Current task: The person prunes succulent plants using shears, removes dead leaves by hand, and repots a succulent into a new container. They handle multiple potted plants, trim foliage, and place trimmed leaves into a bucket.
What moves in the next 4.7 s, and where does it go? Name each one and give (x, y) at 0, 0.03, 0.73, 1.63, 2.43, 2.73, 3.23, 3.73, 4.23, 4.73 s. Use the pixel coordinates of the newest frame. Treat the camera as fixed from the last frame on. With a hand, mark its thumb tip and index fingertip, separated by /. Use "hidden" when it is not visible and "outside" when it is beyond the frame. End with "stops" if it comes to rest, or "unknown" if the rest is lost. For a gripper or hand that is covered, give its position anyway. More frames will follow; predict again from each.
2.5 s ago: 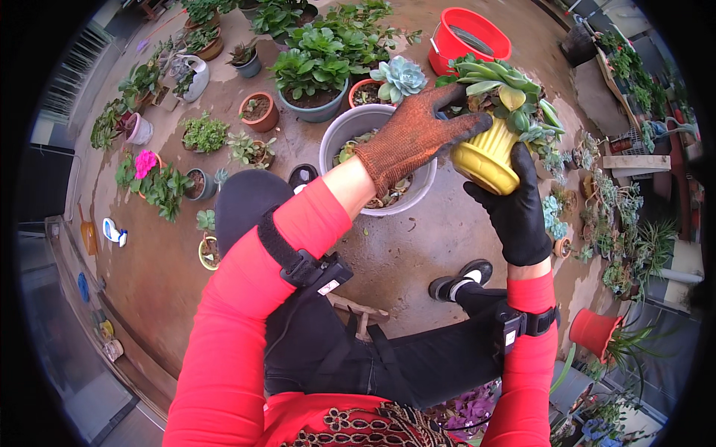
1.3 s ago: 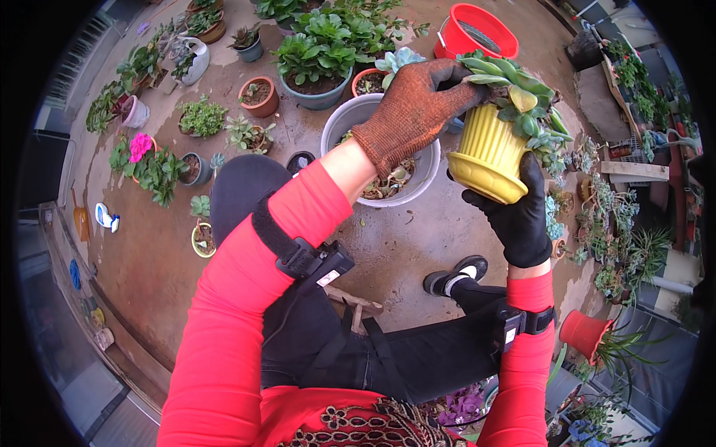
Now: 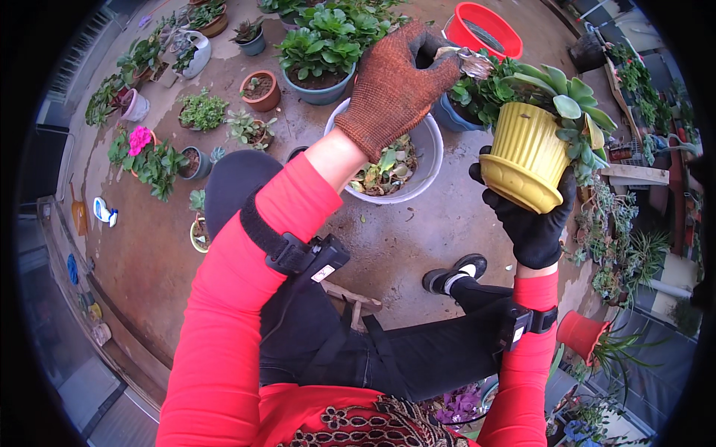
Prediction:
yellow ribbed flower pot: (526, 156) (526, 157) (529, 162) (530, 162) (537, 185) (540, 186) (524, 189) (513, 183) (522, 194) (520, 197)
pale green succulent plant: (565, 106) (565, 106) (568, 110) (572, 115) (577, 146) (584, 144) (565, 134) (554, 126) (567, 133) (565, 143)
clump of dried leaves: (472, 63) (471, 63) (447, 66) (465, 89) hidden hidden hidden hidden hidden hidden
yellow withered leaf: (594, 133) (594, 133) (595, 137) (598, 143) (597, 173) (605, 173) (596, 168) (587, 167) (601, 181) (596, 185)
left hand: (457, 68)/(446, 58) (454, 69)/(443, 60) (429, 82)/(427, 66) (436, 72)/(449, 73) (416, 156)/(432, 146) (434, 145)/(452, 116) (518, 156)/(531, 128) (515, 110)/(522, 104) (508, 114)/(506, 104) (503, 135)/(521, 117)
right hand: (573, 172)/(510, 144) (574, 172)/(511, 144) (576, 175)/(509, 147) (579, 177)/(512, 146) (586, 199)/(520, 163) (591, 204)/(523, 163) (575, 195)/(503, 160) (567, 188)/(495, 159) (573, 188)/(491, 161) (567, 205)/(494, 168)

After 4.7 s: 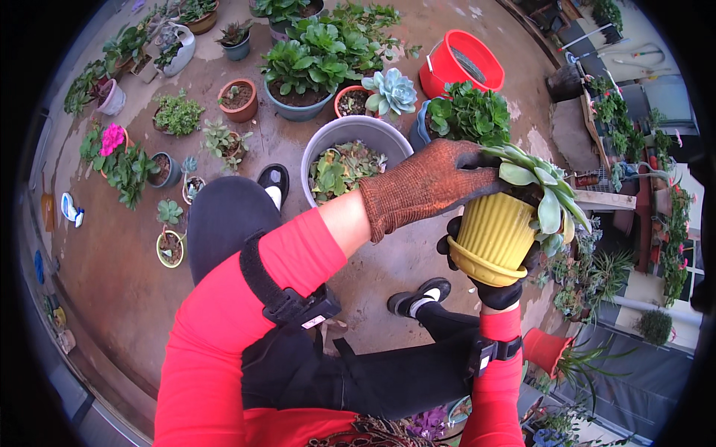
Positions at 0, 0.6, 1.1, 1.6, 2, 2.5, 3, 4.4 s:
yellow ribbed flower pot: (494, 236) (480, 230) (463, 225) (499, 210) (503, 215) (488, 235) (474, 237) (462, 229)
pale green succulent plant: (543, 188) (522, 181) (504, 173) (547, 170) (552, 176) (537, 187) (520, 184) (504, 194)
yellow withered leaf: (568, 228) (549, 222) (519, 217) (569, 206) (574, 211) (562, 229) (541, 234) (511, 220)
left hand: (491, 185)/(508, 167) (493, 174)/(504, 167) (481, 158)/(490, 149) (427, 154)/(449, 127) (423, 154)/(405, 132) (487, 186)/(505, 175) (483, 183)/(499, 175) (462, 172)/(488, 147)
right hand: (539, 245)/(471, 206) (519, 242)/(489, 208) (500, 237)/(482, 204) (547, 229)/(484, 187) (556, 235)/(486, 189) (526, 241)/(478, 205) (511, 258)/(491, 223) (495, 244)/(479, 210)

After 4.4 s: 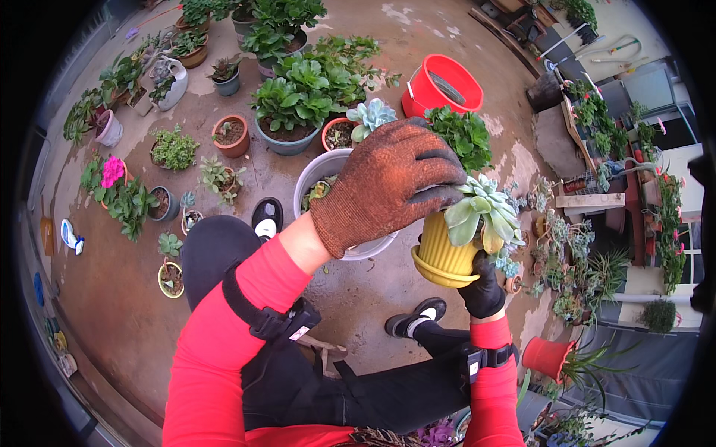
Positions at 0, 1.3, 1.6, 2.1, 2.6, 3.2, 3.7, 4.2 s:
yellow ribbed flower pot: (446, 249) (448, 240) (452, 238) (456, 229) (453, 230) (452, 235) (448, 241) (456, 231)
pale green succulent plant: (483, 212) (485, 194) (485, 193) (488, 187) (486, 188) (484, 191) (479, 194) (489, 193)
yellow withered leaf: (492, 236) hidden (469, 199) (473, 191) hidden hidden hidden hidden
left hand: (436, 198)/(458, 173) (444, 206)/(469, 204) (437, 181)/(460, 165) (423, 191)/(453, 164) (439, 204)/(458, 193) (438, 208)/(466, 183) (451, 200)/(454, 178) (425, 181)/(425, 161)
right hand: (479, 260)/(462, 230) (482, 240)/(447, 213) (494, 241)/(445, 213) (489, 235)/(456, 210) (488, 235)/(450, 211) (484, 240)/(456, 214) (478, 244)/(452, 217) (489, 241)/(456, 216)

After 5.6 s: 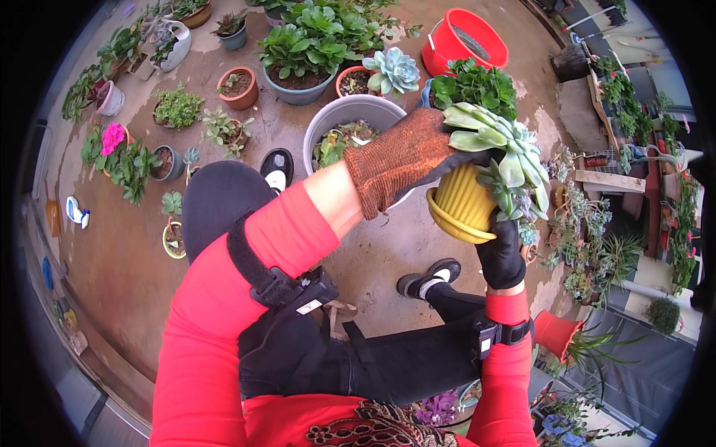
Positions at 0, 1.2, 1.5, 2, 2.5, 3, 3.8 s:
yellow ribbed flower pot: (464, 203) (512, 218) (527, 229) (526, 216) (527, 193) (526, 194) (472, 193)
pale green succulent plant: (506, 152) (567, 172) (580, 184) (570, 161) (488, 166) (495, 161) (462, 153)
left hand: (470, 161)/(504, 146) (450, 134)/(443, 122) (473, 141)/(463, 127) (475, 139)/(468, 127) (443, 106)/(448, 108) (454, 196)/(452, 94) (464, 183)/(480, 145)
right hand: (478, 226)/(480, 196) (569, 229)/(481, 174) (550, 204)/(483, 174) (542, 197)/(480, 164) (475, 202)/(512, 166) (481, 197)/(531, 165) (439, 204)/(487, 157)

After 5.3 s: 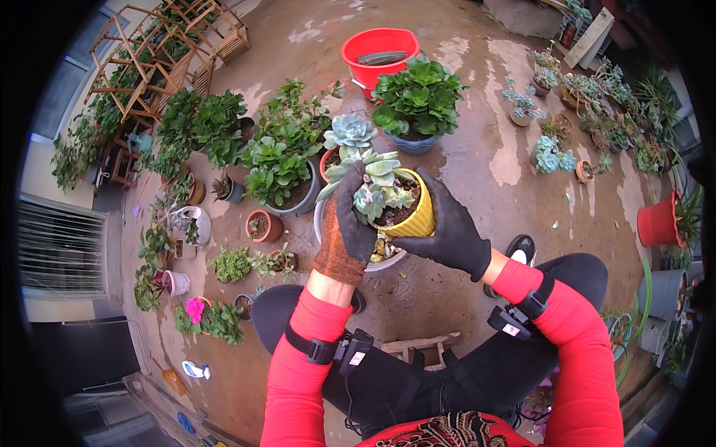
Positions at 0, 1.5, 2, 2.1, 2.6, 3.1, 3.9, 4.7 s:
yellow ribbed flower pot: (407, 207) (402, 218) (400, 216) (399, 217) (401, 219) (397, 220) (393, 220) (396, 215)
pale green succulent plant: (370, 184) (371, 186) (365, 181) (365, 181) (373, 176) (360, 175) (359, 176) (351, 175)
left hand: (376, 197)/(363, 161) (354, 175)/(371, 160) (356, 177)/(362, 150) (364, 180)/(362, 149) (368, 185)/(371, 159) (353, 173)/(363, 148) (350, 178)/(351, 151) (333, 173)/(345, 147)
right hand: (397, 241)/(419, 168) (392, 238)/(395, 189) (391, 237)/(393, 190) (390, 237)/(393, 190) (390, 239)/(389, 192) (389, 242)/(385, 193) (385, 241)/(389, 197) (387, 240)/(398, 177)

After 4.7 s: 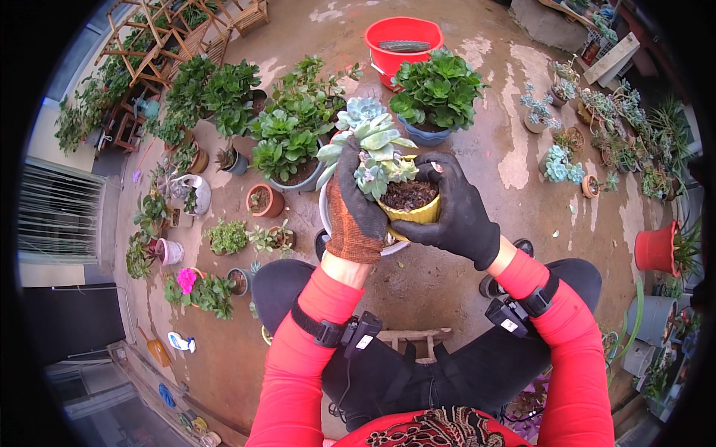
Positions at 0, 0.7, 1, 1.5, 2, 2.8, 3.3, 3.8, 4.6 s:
yellow ribbed flower pot: (411, 201) (407, 207) (404, 201) (401, 195) (402, 203) (399, 187) (399, 183) (420, 182) (478, 188)
pale green succulent plant: (369, 155) (381, 149) (366, 149) (344, 155) (362, 153) (328, 149) (329, 141) (364, 145) (335, 177)
left hand: (351, 151)/(365, 127) (376, 172)/(362, 132) (369, 167)/(359, 128) (320, 146)/(339, 121) (356, 158)/(353, 126) (308, 146)/(325, 123) (336, 141)/(329, 113) (346, 138)/(364, 121) (327, 173)/(331, 162)
right hand: (398, 226)/(417, 163) (398, 229)/(399, 179) (396, 224)/(400, 179) (394, 219)/(398, 176) (399, 225)/(396, 183) (392, 212)/(392, 177) (396, 207)/(399, 174) (419, 212)/(415, 189) (469, 198)/(478, 185)

